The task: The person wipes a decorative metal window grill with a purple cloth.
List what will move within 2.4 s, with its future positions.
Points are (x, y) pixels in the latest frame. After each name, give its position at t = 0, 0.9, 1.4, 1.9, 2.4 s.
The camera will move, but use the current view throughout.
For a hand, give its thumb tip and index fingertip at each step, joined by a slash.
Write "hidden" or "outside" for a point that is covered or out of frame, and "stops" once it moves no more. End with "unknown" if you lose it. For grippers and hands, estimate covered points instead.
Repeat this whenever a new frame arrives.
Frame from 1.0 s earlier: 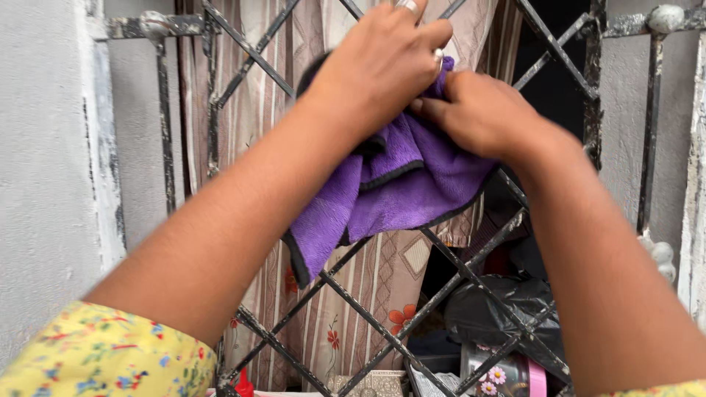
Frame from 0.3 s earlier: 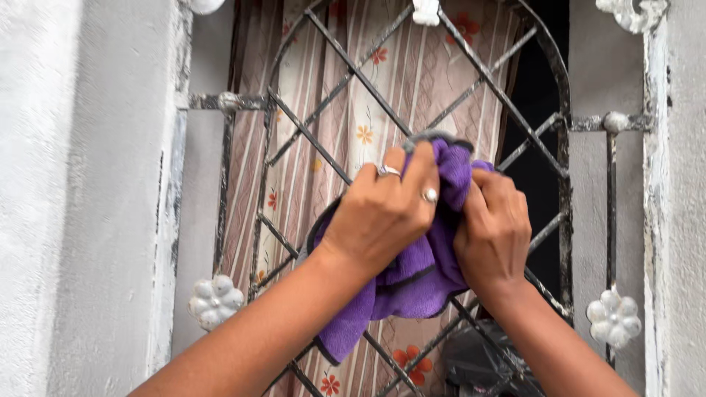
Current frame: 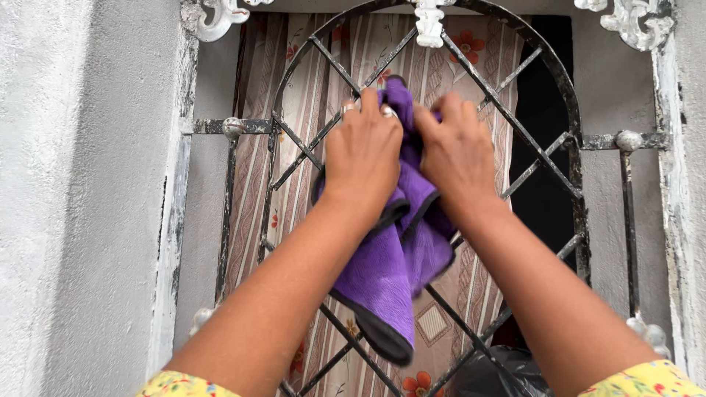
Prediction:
purple cloth with black trim: (395, 226) (400, 271) (433, 210) (424, 247) (424, 195)
left hand: (382, 131)/(379, 120) (386, 226)/(382, 220) (426, 125)/(426, 124) (415, 165)/(415, 165) (406, 138)/(413, 110)
right hand: (426, 127)/(418, 106) (426, 221)/(425, 204) (477, 116)/(462, 100) (452, 191)/(461, 163) (449, 207)/(448, 127)

